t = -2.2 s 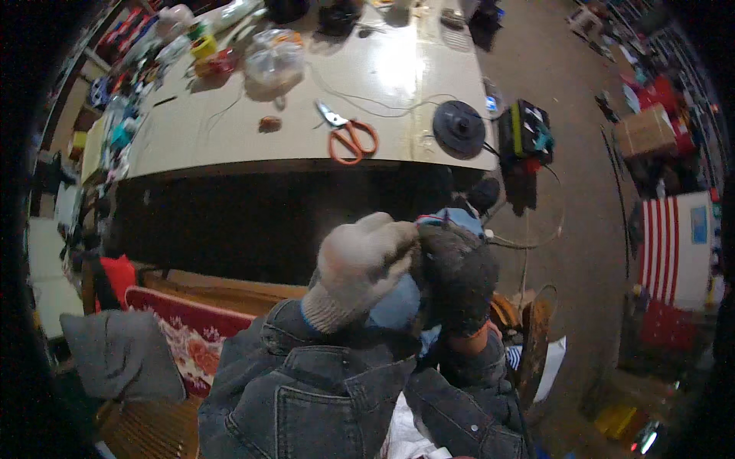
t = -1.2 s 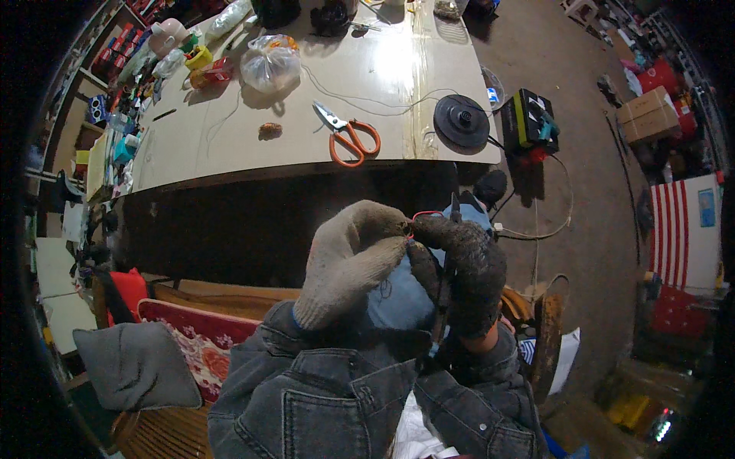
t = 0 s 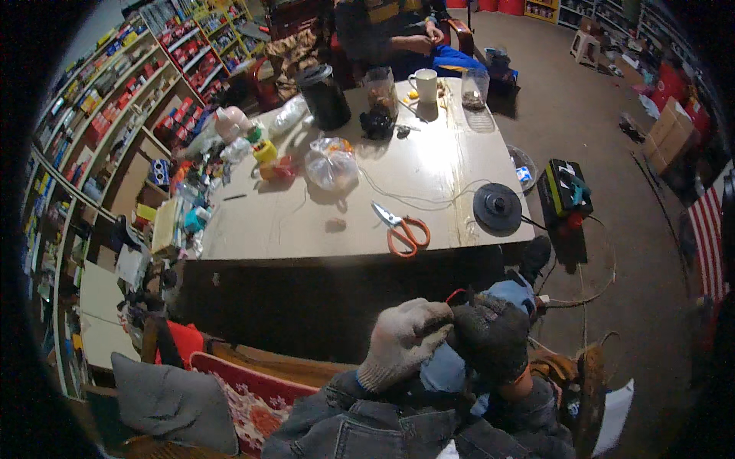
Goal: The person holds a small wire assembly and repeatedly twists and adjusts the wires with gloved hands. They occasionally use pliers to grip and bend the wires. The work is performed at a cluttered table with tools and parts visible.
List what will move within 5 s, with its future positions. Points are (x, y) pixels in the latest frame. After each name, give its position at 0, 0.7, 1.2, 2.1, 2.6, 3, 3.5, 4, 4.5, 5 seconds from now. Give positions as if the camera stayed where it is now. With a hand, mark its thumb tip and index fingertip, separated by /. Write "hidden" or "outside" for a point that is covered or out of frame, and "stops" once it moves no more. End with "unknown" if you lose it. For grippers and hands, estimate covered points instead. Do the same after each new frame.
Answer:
thin red wire: (452, 295) (453, 288) (456, 291) (473, 318) (496, 299) (475, 288) (435, 297) (433, 310) (445, 300) (447, 302)
dark utility knife: hidden (485, 342) (481, 337) (515, 340) (509, 329) (503, 321) (496, 310) (483, 320) (489, 320) (478, 317)
left hand: (445, 329)/(451, 314) (447, 321)/(447, 308) (444, 325)/(448, 312) (455, 342)/(472, 330) (464, 331)/(477, 322) (447, 329)/(460, 322) (423, 313)/(435, 312) (408, 309)/(423, 310) (419, 319)/(435, 305) (443, 319)/(445, 290)
right hand: (453, 333)/(455, 314) (453, 329)/(456, 304) (461, 324)/(464, 302) (474, 337)/(474, 322) (489, 308)/(490, 302) (530, 282)/(528, 290) (466, 299)/(468, 277) (446, 315)/(445, 296) (456, 300)/(461, 289) (457, 307)/(456, 292)

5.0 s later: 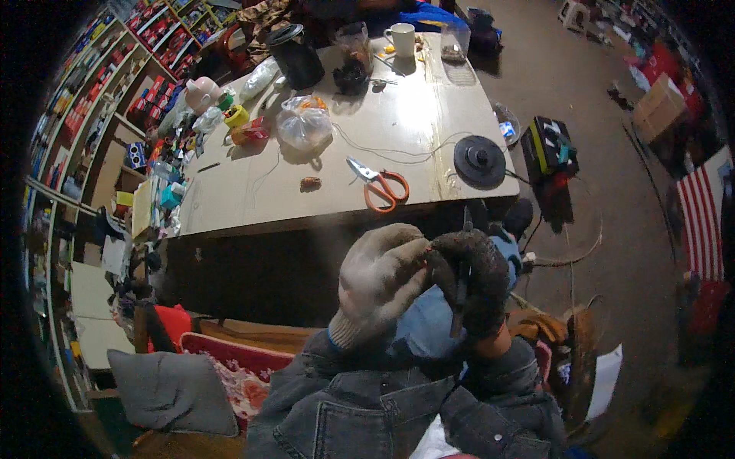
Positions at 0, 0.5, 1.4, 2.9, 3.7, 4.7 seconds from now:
thin red wire: (428, 259) (427, 260) (388, 241) (384, 242) (398, 314) (397, 273)
dark utility knife: (463, 275) (458, 282) (475, 307) (442, 302) (487, 309) (434, 324)
left hand: (425, 278)/(425, 245) (425, 273)/(424, 253) (302, 172)/(310, 175) (382, 239)/(376, 222) (417, 297)/(414, 280) (380, 234)/(382, 223)
right hand: (439, 264)/(438, 248) (432, 277)/(434, 254) (439, 288)/(440, 274) (394, 277)/(395, 260) (432, 294)/(427, 280) (410, 293)/(415, 270)

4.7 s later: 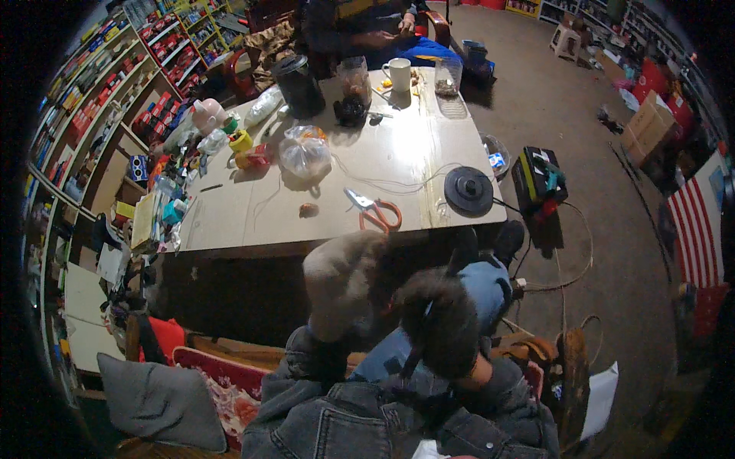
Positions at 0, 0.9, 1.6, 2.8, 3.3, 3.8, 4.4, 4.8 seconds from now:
thin red wire: (388, 287) (415, 277) (422, 269) (428, 260) (423, 292) (426, 282) (439, 263) (420, 297)
dark utility knife: (421, 333) (457, 302) (436, 312) (442, 302) (469, 310) (447, 296) (479, 269) (468, 283)
left hand: (373, 252)/(375, 243) (414, 280)/(416, 261) (424, 284)/(427, 265) (417, 249)/(417, 240) (406, 256)/(408, 246) (400, 256)/(406, 251) (419, 317)/(432, 299) (415, 340)/(434, 324)
right hand: (399, 305)/(404, 284) (421, 280)/(432, 262) (413, 292)/(429, 270) (418, 289)/(432, 269) (437, 278)/(439, 262) (413, 285)/(424, 262) (459, 276)/(459, 261) (456, 300)/(457, 278)

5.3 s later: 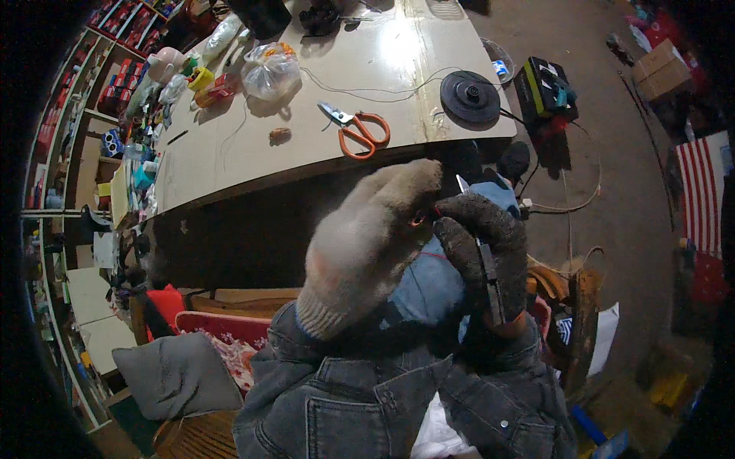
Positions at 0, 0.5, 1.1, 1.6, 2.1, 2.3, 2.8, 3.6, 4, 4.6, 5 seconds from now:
thin red wire: (426, 224) (426, 229) (392, 249) (410, 241) (439, 257) (446, 262) (449, 262) (436, 263) (430, 263) stops
dark utility knife: (485, 255) (486, 278) (446, 273) (487, 260) (483, 277) (482, 282) (476, 294) (458, 289) (453, 286) (449, 298) (463, 293)
left hand: (429, 223)/(434, 172) (419, 232)/(426, 196) (357, 211)/(386, 180) (411, 247)/(419, 223) (442, 262)/(439, 240) (443, 264)/(442, 241) (431, 261)/(434, 244) (428, 275)/(435, 252) (432, 266)/(441, 256) (431, 271)/(441, 266) (431, 271)/(433, 264)
right hand: (444, 232)/(443, 212) (444, 252)/(441, 236) (412, 247)/(409, 227) (553, 272)/(507, 203) (481, 304)/(492, 257) (462, 307)/(478, 265) (451, 316)/(468, 274) (435, 332)/(454, 298) (421, 325)/(421, 305) (425, 329)/(425, 313) (445, 331)/(462, 289)

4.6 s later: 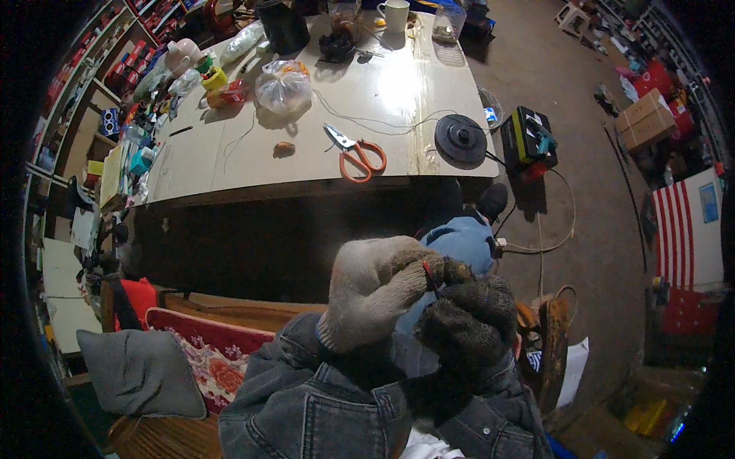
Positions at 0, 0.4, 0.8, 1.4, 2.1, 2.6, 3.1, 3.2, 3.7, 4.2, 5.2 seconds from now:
thin red wire: (427, 267) (428, 266) (427, 262) (418, 262) (412, 255) (406, 254) (404, 250) (402, 249) (394, 247) (402, 239) (399, 232)
dark utility knife: (440, 296) (454, 288) (443, 289) (433, 287) (427, 281) (418, 282) (415, 277) (413, 276) (402, 273) (407, 269) hidden
left hand: (429, 267)/(435, 268) (429, 267)/(429, 265) (429, 264)/(428, 259) (422, 263)/(421, 258) (409, 256)/(424, 257) (406, 260)/(423, 251) (406, 258)/(424, 254) (406, 258)/(424, 254) (415, 254)/(431, 252) (419, 253)/(433, 250) (423, 245)/(422, 235)
right hand: (417, 324)/(420, 307) (437, 324)/(455, 282) (427, 311)/(435, 279) (410, 319)/(414, 298) (400, 325)/(409, 304) (402, 327)/(415, 300) (394, 325)/(412, 290) (394, 325)/(410, 292) (395, 331)/(397, 298) (388, 328)/(396, 292) (391, 315)/(392, 283)

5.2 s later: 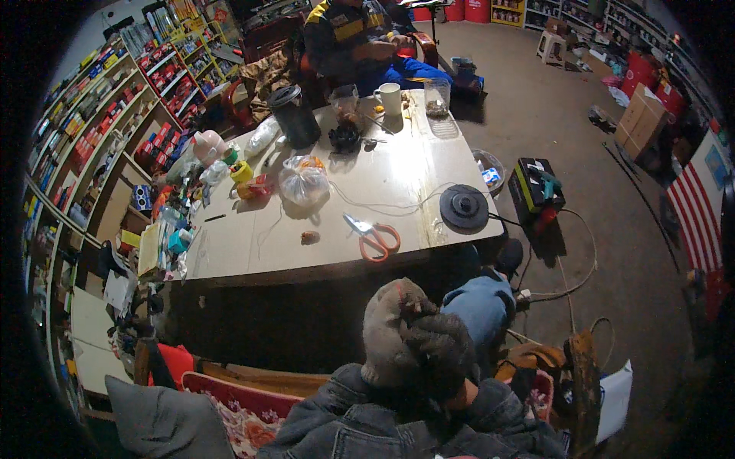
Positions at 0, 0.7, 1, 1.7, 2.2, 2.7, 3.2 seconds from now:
thin red wire: (404, 297) (411, 299) (427, 303) (418, 304) (422, 309) (426, 315) (422, 319)
dark utility knife: hidden (459, 357) (470, 356) (463, 359) (495, 376) (527, 391) hidden
left hand: (424, 305)/(425, 298) (415, 295)/(425, 282) (427, 298)/(428, 276) (428, 303)/(431, 283) (430, 309)/(434, 292) (428, 313)/(434, 303) (428, 316)/(431, 302)
right hand: (405, 366)/(403, 339) (425, 328)/(433, 304) (432, 331)/(444, 316) (429, 329)/(441, 313) (453, 325)/(465, 310) (472, 344)/(483, 330) (448, 361)/(458, 345)

